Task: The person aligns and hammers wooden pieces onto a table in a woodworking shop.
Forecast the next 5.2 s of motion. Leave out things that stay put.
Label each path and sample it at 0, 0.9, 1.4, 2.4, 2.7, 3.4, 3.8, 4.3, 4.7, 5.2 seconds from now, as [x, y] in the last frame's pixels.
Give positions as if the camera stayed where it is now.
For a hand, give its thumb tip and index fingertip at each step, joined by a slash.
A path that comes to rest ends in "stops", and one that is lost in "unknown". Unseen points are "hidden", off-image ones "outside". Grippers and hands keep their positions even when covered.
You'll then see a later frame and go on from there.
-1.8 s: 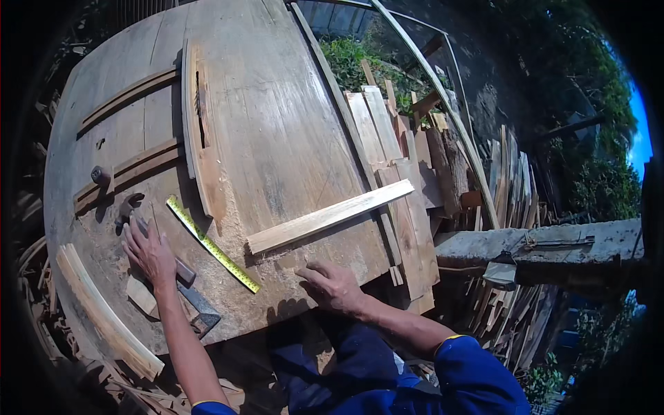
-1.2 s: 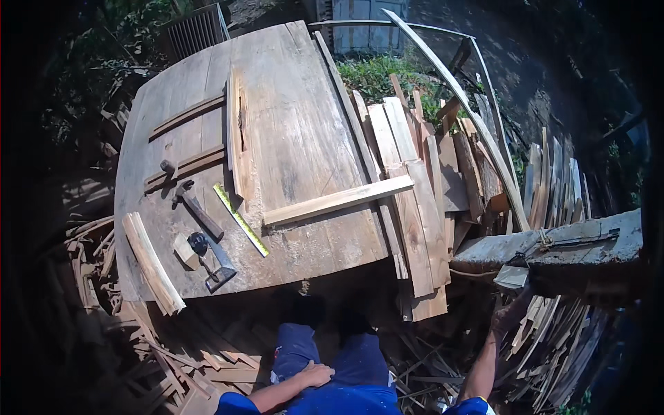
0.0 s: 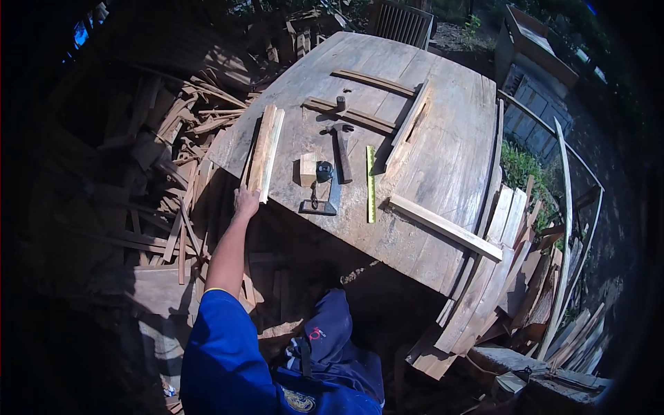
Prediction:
pale wooden plank with notched end: [446, 227] [446, 227] [446, 227] [446, 227] [446, 227] [441, 232] [454, 210] [451, 176] [453, 165] [453, 162]
narrow brownish wooden strip: [260, 150] [270, 202] [436, 287] [374, 182] [261, 140] [291, 171] [282, 166] stops
left hand: [261, 189]/[246, 186] [237, 266]/[262, 259] [347, 314]/[362, 312] [346, 263]/[337, 263] [253, 161]/[259, 184] [296, 183]/[277, 185] [405, 189]/[404, 170] [450, 178]/[443, 161] [453, 167]/[446, 151] [454, 165]/[446, 149]
right hand: [506, 382]/[523, 381] [362, 282]/[372, 261] [459, 270]/[462, 252] [429, 298]/[464, 268] [453, 282]/[467, 268] [463, 252]/[470, 238] [481, 232]/[486, 216] [473, 191]/[478, 178] [475, 179]/[480, 167] [476, 177]/[480, 163]

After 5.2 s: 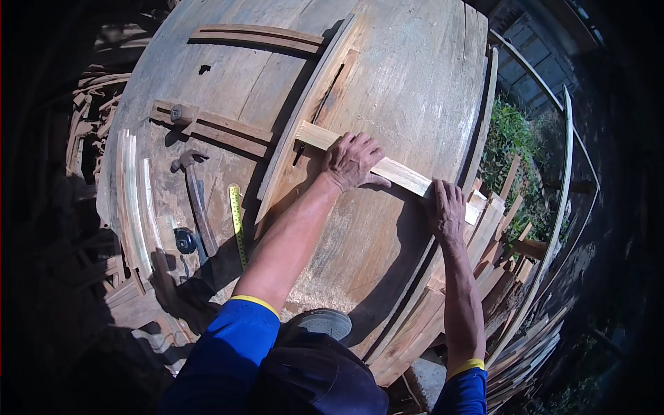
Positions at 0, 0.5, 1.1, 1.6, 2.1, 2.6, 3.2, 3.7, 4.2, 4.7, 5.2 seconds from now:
pale wooden plank with notched end: [391, 170] [395, 166] [396, 159] [397, 155] [398, 150] [401, 147] [402, 142] [402, 146] [388, 193] [464, 183] [372, 222]
left hand: [389, 186]/[377, 154] [392, 181]/[382, 149] [395, 175]/[385, 143] [396, 171]/[387, 138] [397, 168]/[388, 134] [399, 161]/[390, 128] [397, 156]/[389, 125] [395, 160]/[389, 128] [385, 206]/[375, 177] [437, 262]/[416, 237] [384, 256]/[399, 214]
right hand: [426, 201]/[438, 178] [428, 195]/[440, 172] [431, 189]/[442, 167] [432, 185]/[443, 163] [433, 182]/[445, 159] [434, 176]/[445, 154] [434, 172]/[447, 150] [434, 175]/[446, 153] [425, 218]/[434, 195] [383, 287]/[430, 259] [418, 274]/[425, 244]

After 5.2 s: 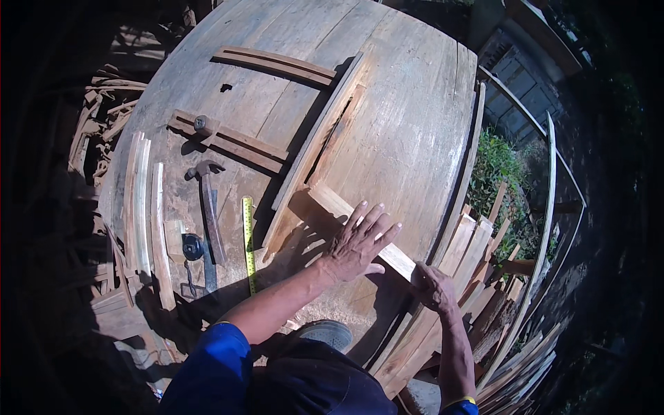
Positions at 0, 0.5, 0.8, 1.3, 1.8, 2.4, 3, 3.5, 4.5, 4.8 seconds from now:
pale wooden plank with notched end: [373, 239] [382, 212] [389, 203] [394, 192] [395, 187] [397, 180] [398, 174] [399, 169] [384, 245] [359, 302]
left hand: [384, 268]/[399, 227] [380, 228]/[376, 199] [386, 217]/[380, 187] [390, 206]/[383, 178] [393, 201]/[385, 170] [395, 194]/[388, 164] [396, 188]/[390, 159] [397, 183]/[391, 154] [384, 256]/[377, 229] [359, 322]/[354, 294]
right hand: [414, 289]/[421, 260] [422, 246]/[427, 222] [427, 233]/[433, 210] [430, 222]/[436, 199] [431, 218]/[437, 195] [434, 212]/[440, 189] [435, 205]/[441, 183] [437, 200]/[443, 178] [427, 263]/[429, 244] [405, 324]/[408, 306]

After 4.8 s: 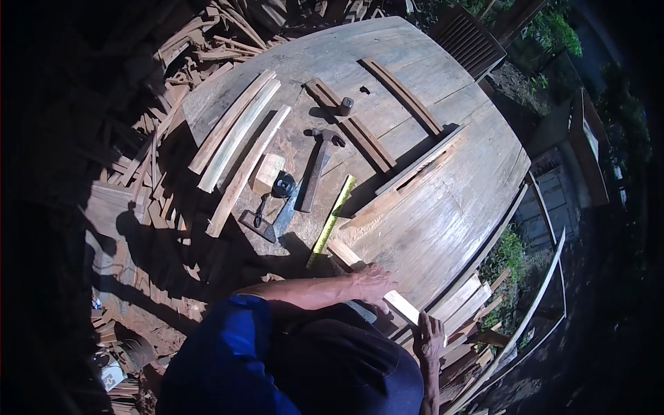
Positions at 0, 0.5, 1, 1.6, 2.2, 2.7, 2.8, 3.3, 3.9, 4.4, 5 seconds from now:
pale wooden plank with notched end: [390, 295] [226, 182] [120, 208] [132, 201] [134, 214] [135, 218] [135, 216] [150, 72] [187, 128] [339, 262] [355, 279]
yellow ruler strip: [331, 221] [336, 223] [333, 203] outside outside outside outside outside [405, 355] [383, 322] [388, 315]
left hand: [386, 310]/[390, 286] [195, 210]/[230, 205] [57, 213]/[68, 198] unknown
right hand: [415, 327]/[426, 311] [332, 246]/[345, 239] [327, 242]/[323, 239] outside outside outside outside outside [392, 366]/[396, 361] [388, 337]/[406, 328] [396, 325]/[406, 309]

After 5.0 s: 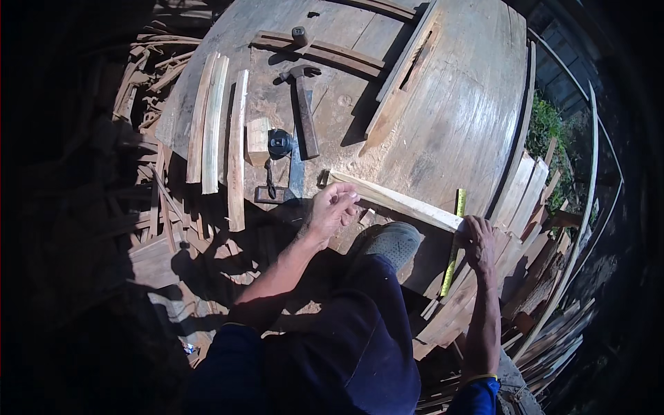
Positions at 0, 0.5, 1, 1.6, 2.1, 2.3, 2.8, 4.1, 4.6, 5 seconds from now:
black tape measure: [279, 143] [280, 137] [283, 147] [370, 236] [353, 224] [316, 191] [320, 182] [306, 180] [321, 187] [317, 187]
left hand: [353, 191]/[350, 184] [292, 154]/[291, 132] [298, 160]/[297, 146] [368, 262]/[381, 241] [368, 231]/[357, 214] [328, 192]/[323, 187] [327, 180]/[324, 179] [318, 177]/[313, 179] [327, 183]/[320, 185] [323, 184]/[319, 185]
right hand: [465, 238]/[469, 217] [452, 246]/[460, 224] [397, 241]/[399, 225] [384, 235]/[381, 223] [438, 241]/[440, 242] [489, 230]/[486, 234] [487, 235]/[484, 240] [489, 230]/[486, 231] [493, 224]/[491, 228] [491, 224]/[488, 229]

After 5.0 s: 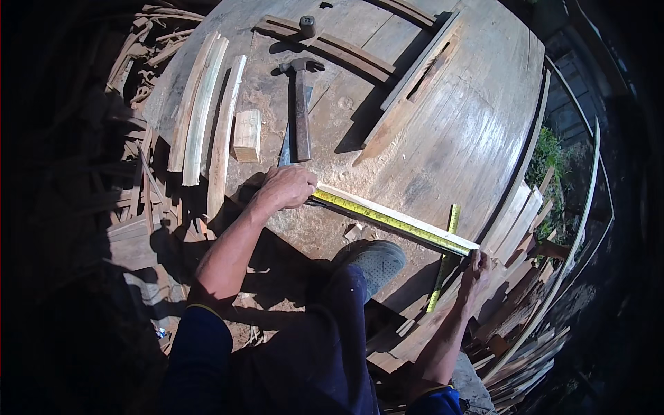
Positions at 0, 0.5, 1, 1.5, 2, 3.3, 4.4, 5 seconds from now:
black tape measure: [305, 191] [308, 191] [308, 190] [312, 218] [282, 147] [308, 128] stops
claw hammer: [301, 106] [301, 106] [303, 100] [301, 94] [395, 151] [396, 137] [396, 139] [315, 148]
left hand: [312, 189]/[307, 189] [312, 190]/[313, 188] [314, 191]/[312, 189] [330, 224]/[328, 220] [300, 149]/[291, 128] [373, 86]/[389, 70] [373, 86]/[389, 71] [373, 58]/[372, 40]
right hand: [480, 251]/[476, 255] [468, 221]/[475, 218] [281, 108]/[292, 87] [302, 101]/[313, 88] [390, 165]/[384, 162] [394, 140]/[385, 141] [393, 141]/[387, 140] [307, 187]/[327, 153]

